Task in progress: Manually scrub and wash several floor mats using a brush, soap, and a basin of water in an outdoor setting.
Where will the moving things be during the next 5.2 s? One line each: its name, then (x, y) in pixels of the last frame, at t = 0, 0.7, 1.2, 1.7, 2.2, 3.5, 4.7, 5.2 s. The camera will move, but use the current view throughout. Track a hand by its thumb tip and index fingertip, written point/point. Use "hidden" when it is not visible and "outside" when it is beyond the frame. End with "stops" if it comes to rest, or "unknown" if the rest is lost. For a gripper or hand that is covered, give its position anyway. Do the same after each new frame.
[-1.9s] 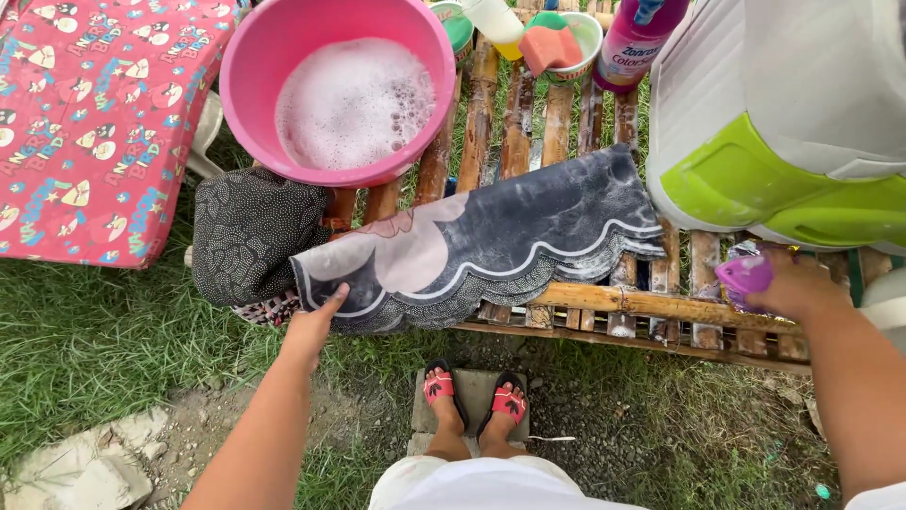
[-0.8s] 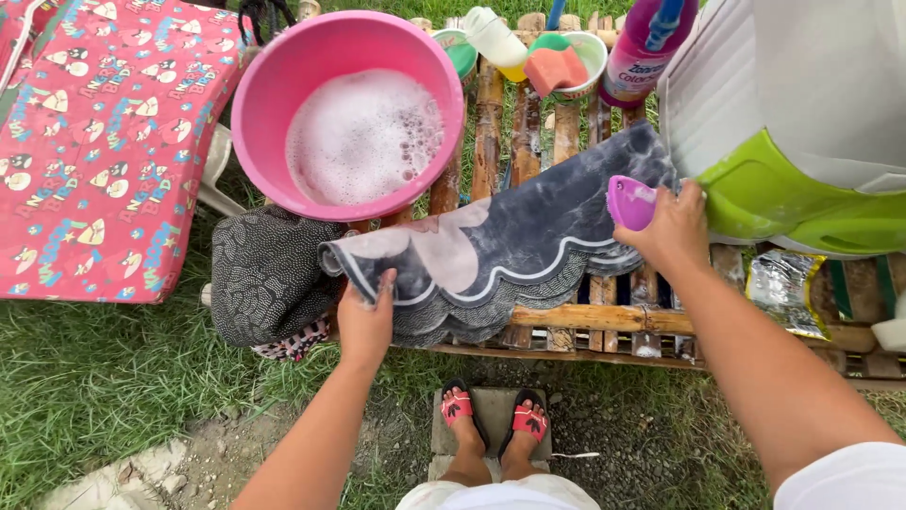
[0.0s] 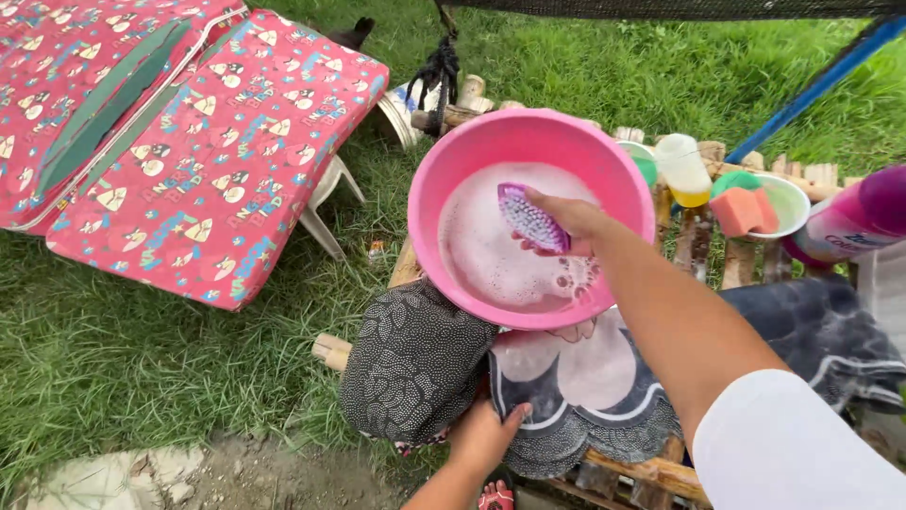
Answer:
dark scalloped floor mat with pink flower: (658, 366) (675, 364) (638, 372) (645, 373) (656, 376) (605, 392) (616, 387) (617, 391)
purple scrub brush: (532, 218) (597, 358) (624, 415) (621, 425) (610, 421) (893, 418) outside outside
left hand: (529, 409)/(500, 387) (515, 394)/(506, 405) (495, 420)/(474, 464) (499, 423)/(479, 453) (494, 432)/(488, 424) (494, 488)/(481, 496) (647, 428)/(613, 365) (660, 437)/(623, 354)
right hand: (535, 187)/(517, 211) (537, 336)/(488, 330) (535, 426)/(531, 380) (547, 424)/(559, 382) (556, 414)/(570, 371) (756, 384)/(777, 354) (768, 359)/(801, 329) (830, 439)/(846, 400)

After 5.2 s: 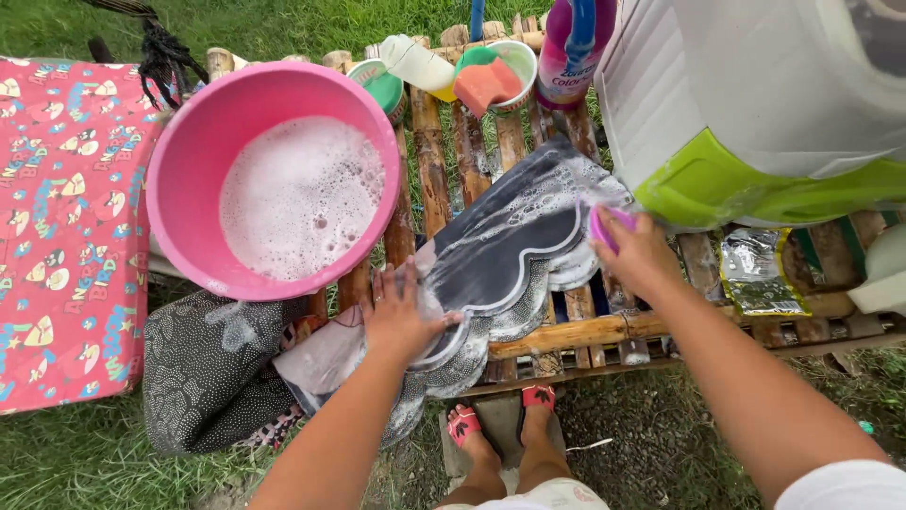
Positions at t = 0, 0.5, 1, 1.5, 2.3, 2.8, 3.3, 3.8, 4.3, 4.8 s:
dark scalloped floor mat with pink flower: (467, 283) (467, 283) (483, 239) (472, 266) (487, 282) (491, 292) (491, 292) (508, 278) stops
purple scrub brush: (610, 227) (717, 306) (707, 352) (707, 352) (689, 308) (585, 324) (348, 233) (299, 314) (297, 306) (350, 280)
left hand: (458, 313)/(407, 258) (402, 335)/(407, 292) (414, 380)/(443, 341) (413, 409)/(425, 360) (397, 359)/(380, 341) (263, 221)/(267, 225) (354, 153)/(386, 161) (370, 378)/(365, 347) (361, 394)/(363, 365) (356, 394)/(354, 366)
right hand: (592, 245)/(600, 205) (656, 302)/(680, 269) (580, 167)/(519, 171) (564, 206)/(569, 189) (650, 308)/(687, 259) (612, 299)/(648, 240) (457, 181)/(432, 187) (350, 337)/(341, 303) (383, 301)/(397, 275) (401, 289)/(399, 258)

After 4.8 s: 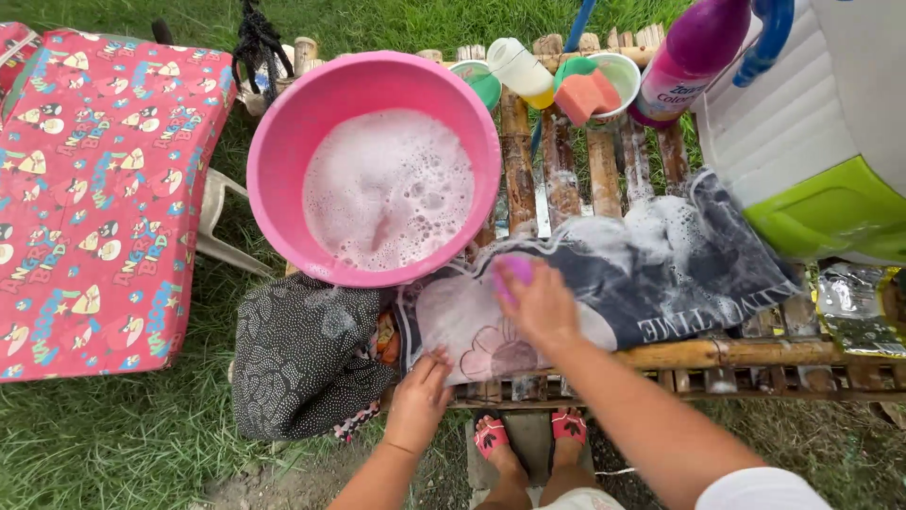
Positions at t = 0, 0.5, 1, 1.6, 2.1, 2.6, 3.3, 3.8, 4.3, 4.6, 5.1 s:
dark scalloped floor mat with pink flower: (587, 290) (573, 304) (572, 295) (575, 293) (572, 289) (571, 292) (566, 328) (564, 324) (568, 284) (559, 291) (578, 298)
purple scrub brush: (512, 273) (595, 279) (770, 251) (755, 253) (742, 255) (734, 260) (694, 269) (648, 292) (877, 261) outside outside
left hand: (446, 392)/(450, 363) (447, 390)/(447, 363) (573, 253)/(547, 221) (516, 256)/(514, 239) (513, 289)/(508, 261) (535, 272)/(524, 260) (524, 428)/(510, 420) (530, 412)/(512, 406) (532, 279)/(537, 255) (580, 328)/(563, 226) (591, 371)/(614, 333)
right hand: (501, 289)/(499, 258) (557, 300)/(560, 274) (700, 270)/(719, 232) (692, 270)/(714, 234) (681, 271)/(704, 231) (680, 274)/(703, 232) (634, 284)/(643, 257) (594, 294)/(592, 277) (816, 284)/(816, 232) (814, 303)/(834, 275) (679, 291)/(700, 283)

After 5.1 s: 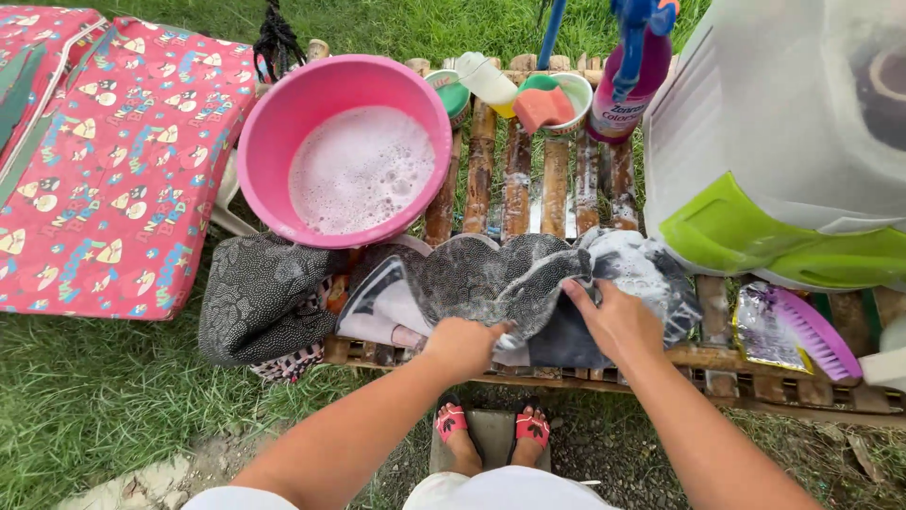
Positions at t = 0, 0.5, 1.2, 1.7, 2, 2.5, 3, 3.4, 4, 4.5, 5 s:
dark scalloped floor mat with pink flower: (512, 297) (502, 306) (512, 328) (738, 449) (743, 450) outside outside outside outside outside outside
left hand: (484, 352)/(512, 322) (506, 391)/(485, 373) (460, 305)/(466, 303) (565, 180)/(600, 174) (767, 320)/(807, 329) (848, 420)/(877, 430) (838, 481)/(785, 439) outside outside/(769, 503) outside (659, 480)/(743, 434)
right hand: (566, 286)/(599, 286) (557, 285)/(580, 262) (693, 356)/(666, 331) outside outside outside outside outside outside outside outside

